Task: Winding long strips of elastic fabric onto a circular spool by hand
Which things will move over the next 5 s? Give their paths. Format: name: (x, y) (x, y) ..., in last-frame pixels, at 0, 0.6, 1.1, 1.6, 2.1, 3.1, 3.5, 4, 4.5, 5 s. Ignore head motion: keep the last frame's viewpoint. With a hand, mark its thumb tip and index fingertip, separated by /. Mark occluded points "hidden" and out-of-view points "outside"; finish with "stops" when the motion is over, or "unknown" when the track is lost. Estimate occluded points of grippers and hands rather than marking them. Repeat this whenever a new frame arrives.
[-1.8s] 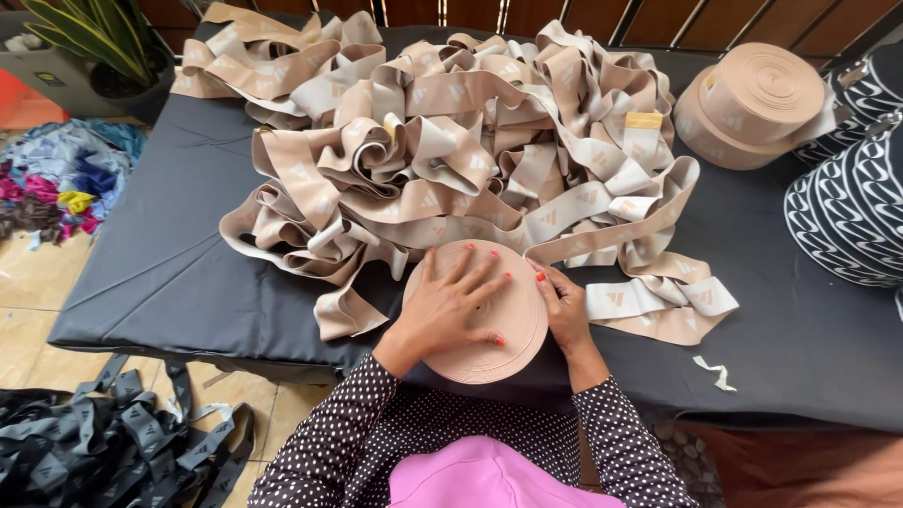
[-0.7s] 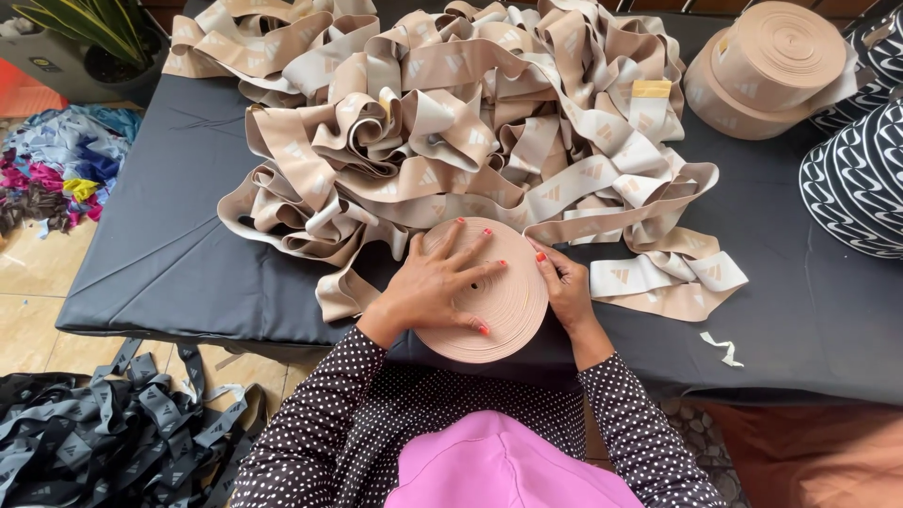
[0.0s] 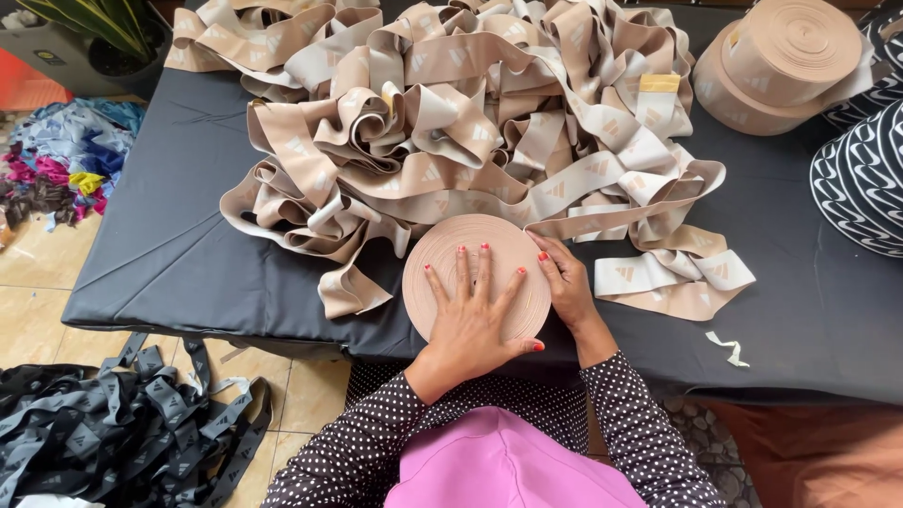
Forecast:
left hand: (543, 350)/(523, 273) (509, 372)/(526, 293) (552, 371)/(544, 283) (527, 370)/(543, 298) (537, 356)/(533, 288) (495, 369)/(527, 303) (548, 344)/(539, 281) (531, 347)/(539, 288) (523, 344)/(524, 272) (525, 318)/(498, 246)

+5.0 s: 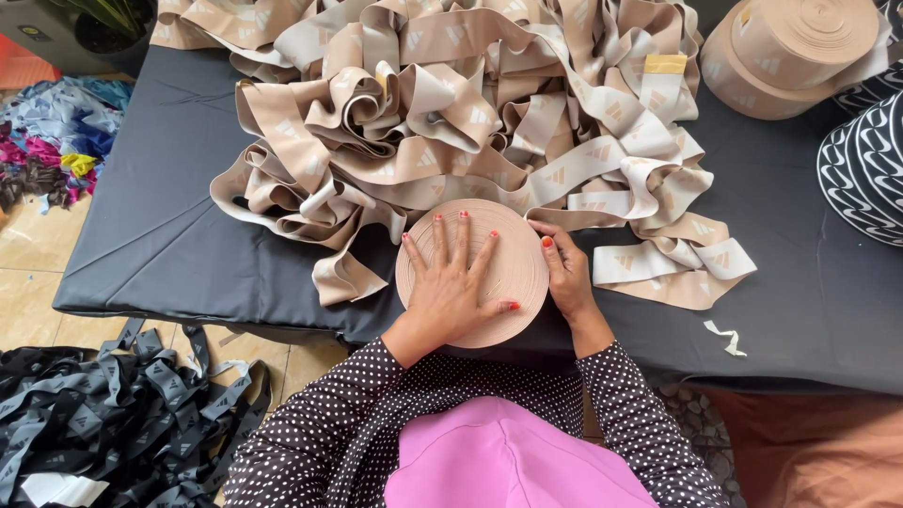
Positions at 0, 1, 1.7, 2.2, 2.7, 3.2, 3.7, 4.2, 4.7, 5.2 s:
long loose beige elastic strip: (593, 219) (609, 195) (609, 190) (593, 154) (598, 154) (603, 139) (658, 77) (656, 152) (509, 72) (655, 41)
left hand: (521, 310)/(494, 235) (490, 332)/(506, 250) (518, 307)/(512, 243) (497, 329)/(518, 255) (540, 276)/(532, 234) (540, 288)/(530, 249) (542, 288)/(535, 241) stops
right hand: (546, 238)/(529, 223) (549, 235)/(526, 222) (547, 238)/(520, 218) (558, 238)/(524, 224) (574, 229)/(559, 222) (606, 89)/(641, 77) (751, 92)/(779, 83) (675, 169)/(729, 103) (524, 70)/(531, 68) (893, 26)/(902, 19)

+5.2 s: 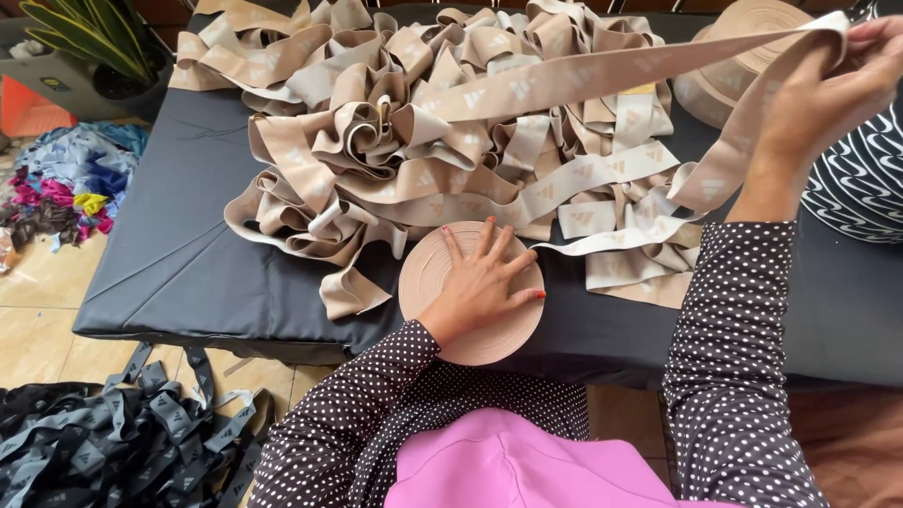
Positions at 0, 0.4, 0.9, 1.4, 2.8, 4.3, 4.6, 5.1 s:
long loose beige elastic strip: (635, 68) (572, 151) (538, 125) (584, 85) (605, 246) (608, 241) stops
left hand: (543, 294)/(535, 253) (543, 294)/(535, 255) (544, 294)/(535, 253) (544, 292)/(535, 251) (519, 283)/(516, 230) (498, 321)/(505, 255) (496, 303)/(477, 249) (486, 314)/(487, 253)
right hand: (843, 51)/(849, 45) (630, 122)/(630, 84) (548, 139)/(562, 102) (679, 64)/(692, 74) (536, 290)/(538, 263) (525, 249)/(522, 242) stops

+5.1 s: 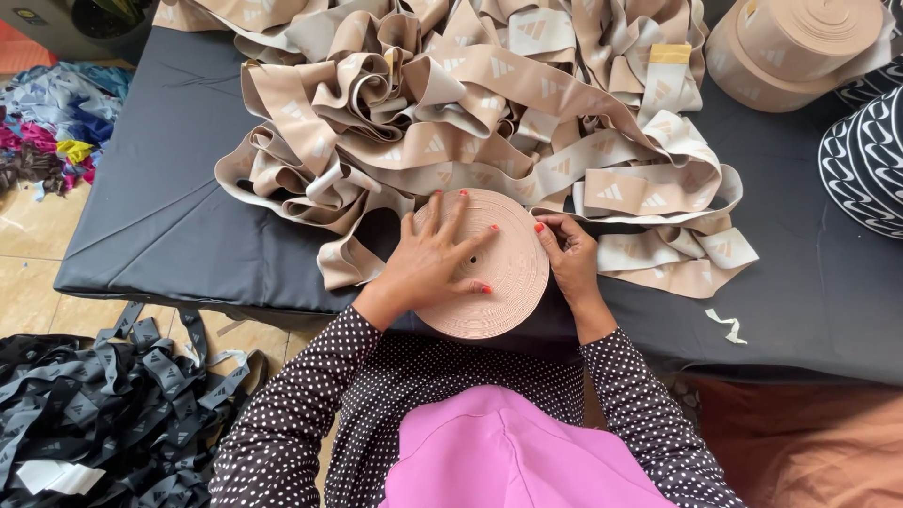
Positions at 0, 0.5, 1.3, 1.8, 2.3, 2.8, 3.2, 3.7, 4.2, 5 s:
left hand: (490, 294)/(494, 231) (491, 289)/(491, 228) (487, 303)/(495, 237) (501, 284)/(483, 223) (488, 300)/(494, 234) (506, 297)/(494, 239) (494, 313)/(497, 247) (484, 313)/(496, 253) (522, 328)/(514, 262) (507, 330)/(505, 260)

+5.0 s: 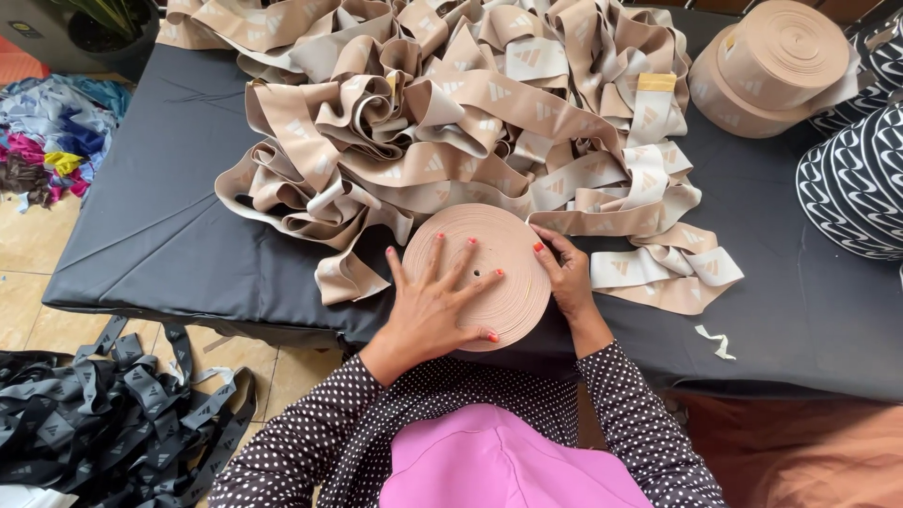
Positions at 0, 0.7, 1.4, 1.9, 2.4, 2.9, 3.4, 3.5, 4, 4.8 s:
left hand: (503, 343)/(501, 274) (488, 343)/(498, 281) (469, 344)/(497, 288) (528, 360)/(516, 277) (496, 362)/(513, 286) (496, 345)/(509, 283) (540, 335)/(544, 269) (536, 339)/(544, 273) (486, 373)/(532, 305) (515, 343)/(541, 297)

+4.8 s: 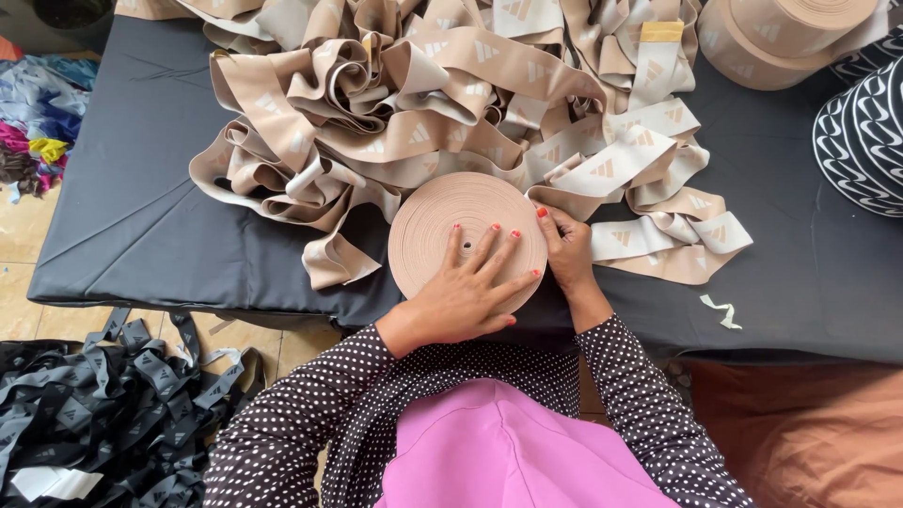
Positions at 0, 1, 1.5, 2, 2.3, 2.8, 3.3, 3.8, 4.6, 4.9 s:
long loose beige elastic strip: (595, 178) (602, 174) (718, 113) (709, 75) (751, 102) (685, 131) (506, 60) (657, 18) (542, 27) outside
left hand: (511, 322)/(536, 275) (535, 295)/(544, 232) stops
right hand: (536, 208)/(527, 202) (625, 202)/(630, 204) (820, 78)/(819, 77) (790, 76)/(781, 61) (878, 67)/(870, 42) (712, 114)/(723, 77) (536, 57)/(535, 64) outside (549, 31)/(534, 30) outside

